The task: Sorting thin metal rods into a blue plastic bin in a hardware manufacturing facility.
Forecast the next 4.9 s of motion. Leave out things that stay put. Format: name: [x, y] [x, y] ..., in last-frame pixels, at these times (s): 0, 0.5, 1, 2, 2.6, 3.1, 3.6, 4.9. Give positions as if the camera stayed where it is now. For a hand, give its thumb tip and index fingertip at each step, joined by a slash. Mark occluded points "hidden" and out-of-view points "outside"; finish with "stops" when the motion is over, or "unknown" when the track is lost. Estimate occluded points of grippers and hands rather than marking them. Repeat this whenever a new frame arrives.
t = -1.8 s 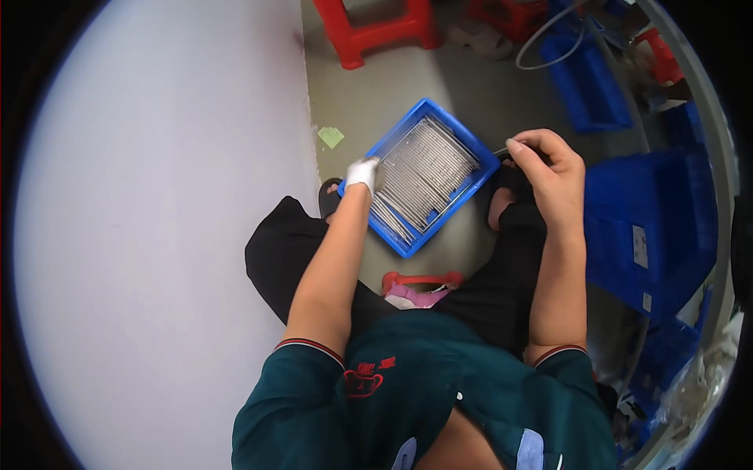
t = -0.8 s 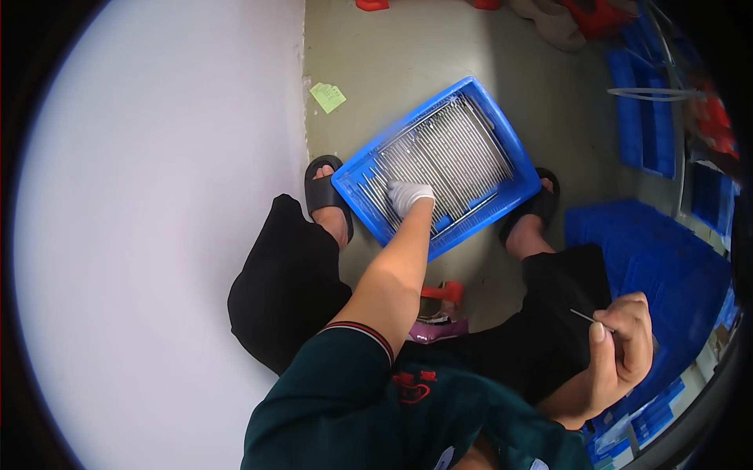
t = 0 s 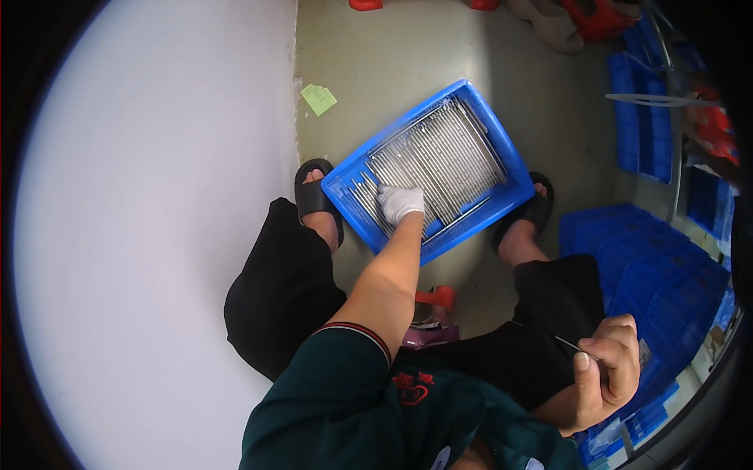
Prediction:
bunch of thin metal rods: hidden hidden [396, 196] [397, 205] [392, 198] [427, 186] [419, 210] [394, 189]
small metal needle tool: [575, 348] [565, 343] [554, 339] [528, 336] [524, 330] [529, 289] [519, 239] hidden
left hand: [413, 191]/[380, 190] [390, 197]/[375, 194] [400, 195]/[403, 191] [410, 212]/[410, 201] [393, 188]/[394, 180] [421, 173]/[442, 141] [398, 173]/[426, 127] [409, 187]/[430, 121]
right hand: [574, 356]/[586, 343] [563, 354]/[575, 339] [552, 345]/[566, 335] [526, 339]/[541, 333] [527, 333]/[539, 329] [540, 292]/[546, 288] [522, 251]/[518, 238] [587, 183]/[576, 161]

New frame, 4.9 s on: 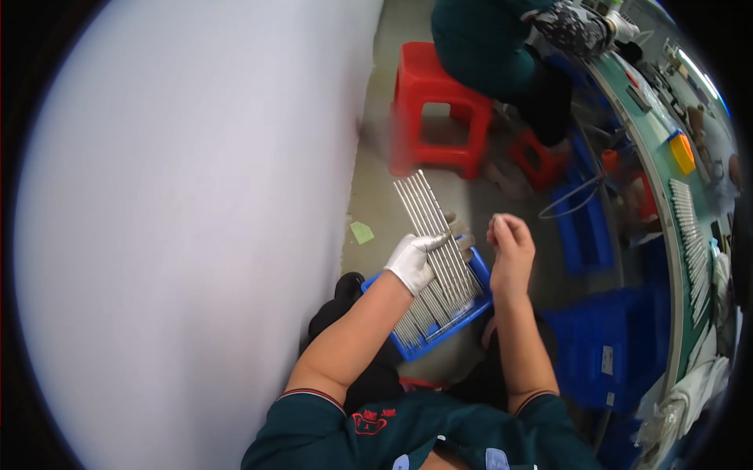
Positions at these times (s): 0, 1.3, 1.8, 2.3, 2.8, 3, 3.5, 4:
bunch of thin metal rods: [438, 239] [474, 295] [474, 294] [471, 286] [467, 282] [469, 285] [470, 286] [465, 281]
small metal needle tool: hidden hidden hidden [489, 214] [483, 219] [474, 218] [468, 221] [476, 220]
left hand: [445, 233]/[450, 217] [486, 290]/[499, 290] [484, 291]/[497, 291] [483, 287]/[493, 284] [480, 281]/[489, 279] [480, 283]/[489, 281] [481, 286]/[490, 284] [477, 279]/[486, 278]
right hand: [498, 221]/[495, 218] [473, 229]/[471, 229] [472, 231]/[470, 230] [498, 211]/[494, 210] [490, 215]/[486, 215] [480, 217]/[477, 214] [472, 223]/[471, 222] [482, 218]/[478, 218]

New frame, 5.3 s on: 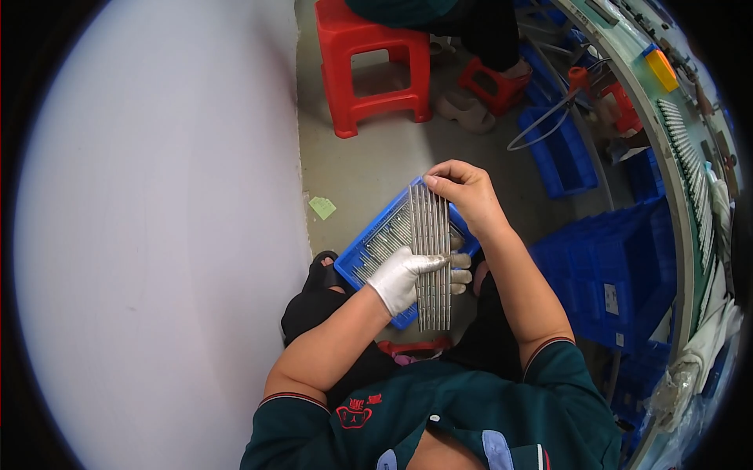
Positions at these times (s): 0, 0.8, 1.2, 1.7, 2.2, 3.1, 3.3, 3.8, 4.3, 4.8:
bunch of thin metal rods: [432, 256] [433, 256] [427, 252] [426, 250] [410, 238] stops
small metal needle tool: [422, 180] [419, 180] [427, 175] [426, 173] [425, 184] [416, 188] [416, 188] [406, 192] [411, 191] [403, 194]
left hand: [446, 255]/[456, 242] [447, 257]/[457, 246] [442, 249]/[452, 238] [443, 255]/[453, 239] [427, 241]/[431, 224] [428, 235]/[428, 218] stops
right hand: [427, 180]/[426, 177] [424, 181]/[423, 178] [432, 173]/[430, 171] [431, 172]/[429, 172] [433, 184]/[433, 179] [427, 188]/[428, 185] [424, 188]/[428, 185] [420, 195]/[420, 189] [420, 191]/[422, 187] [418, 196]/[417, 191]

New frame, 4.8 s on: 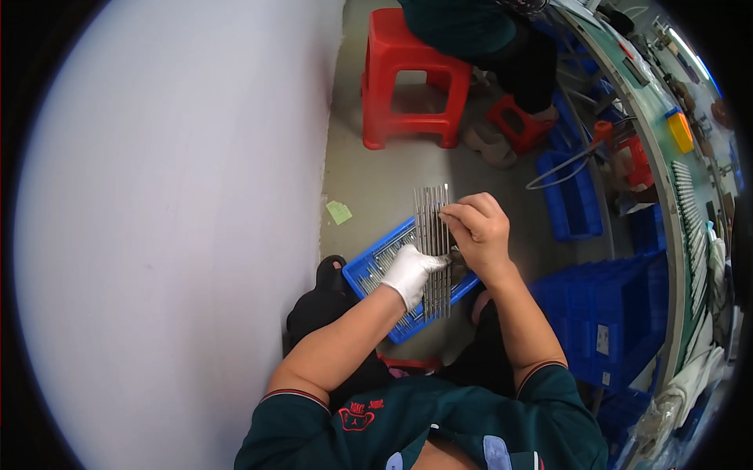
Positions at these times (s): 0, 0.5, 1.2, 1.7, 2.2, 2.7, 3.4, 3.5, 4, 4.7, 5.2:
small metal needle tool: [438, 211] [437, 214] [440, 210] [443, 210] [439, 210] [431, 213] [432, 214] [427, 218] [428, 217] [427, 214] [420, 218]
right hand: [451, 216]/[451, 211] [447, 215]/[449, 212] [447, 214]/[451, 210] [450, 213]/[452, 210] [447, 214]/[450, 209] [444, 218]/[445, 212] [441, 217]/[443, 212] [438, 219]/[440, 214] [439, 222]/[439, 218] [435, 216]/[438, 212] [432, 222]/[432, 218]

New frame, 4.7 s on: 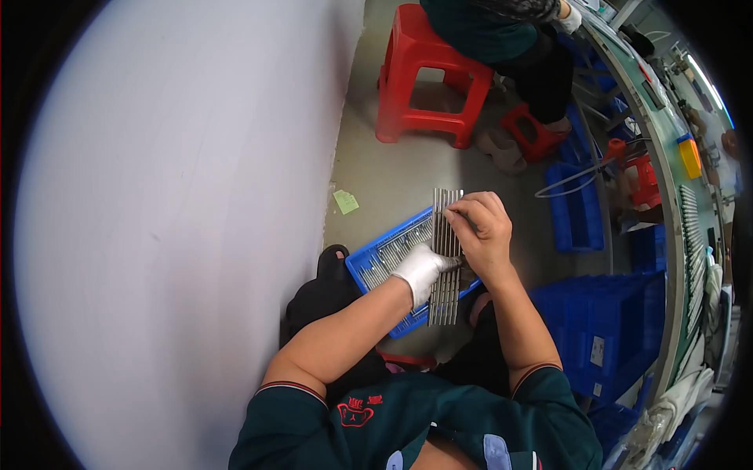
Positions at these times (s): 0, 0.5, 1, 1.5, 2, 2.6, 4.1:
small metal needle tool: [445, 210] [438, 214] [444, 218] [439, 225] [441, 226] [436, 230] [449, 216]
left hand: [460, 260]/[462, 246] [461, 262]/[461, 247] [460, 256]/[462, 244] [462, 257]/[463, 244] [457, 251]/[460, 237] [453, 246]/[458, 236] [456, 254]/[461, 239]
right hand: [452, 213]/[456, 209] [449, 219]/[450, 215] [452, 222]/[456, 218] [447, 230]/[450, 227] [449, 230]/[453, 226] [447, 236]/[449, 231] [455, 221]/[460, 218]

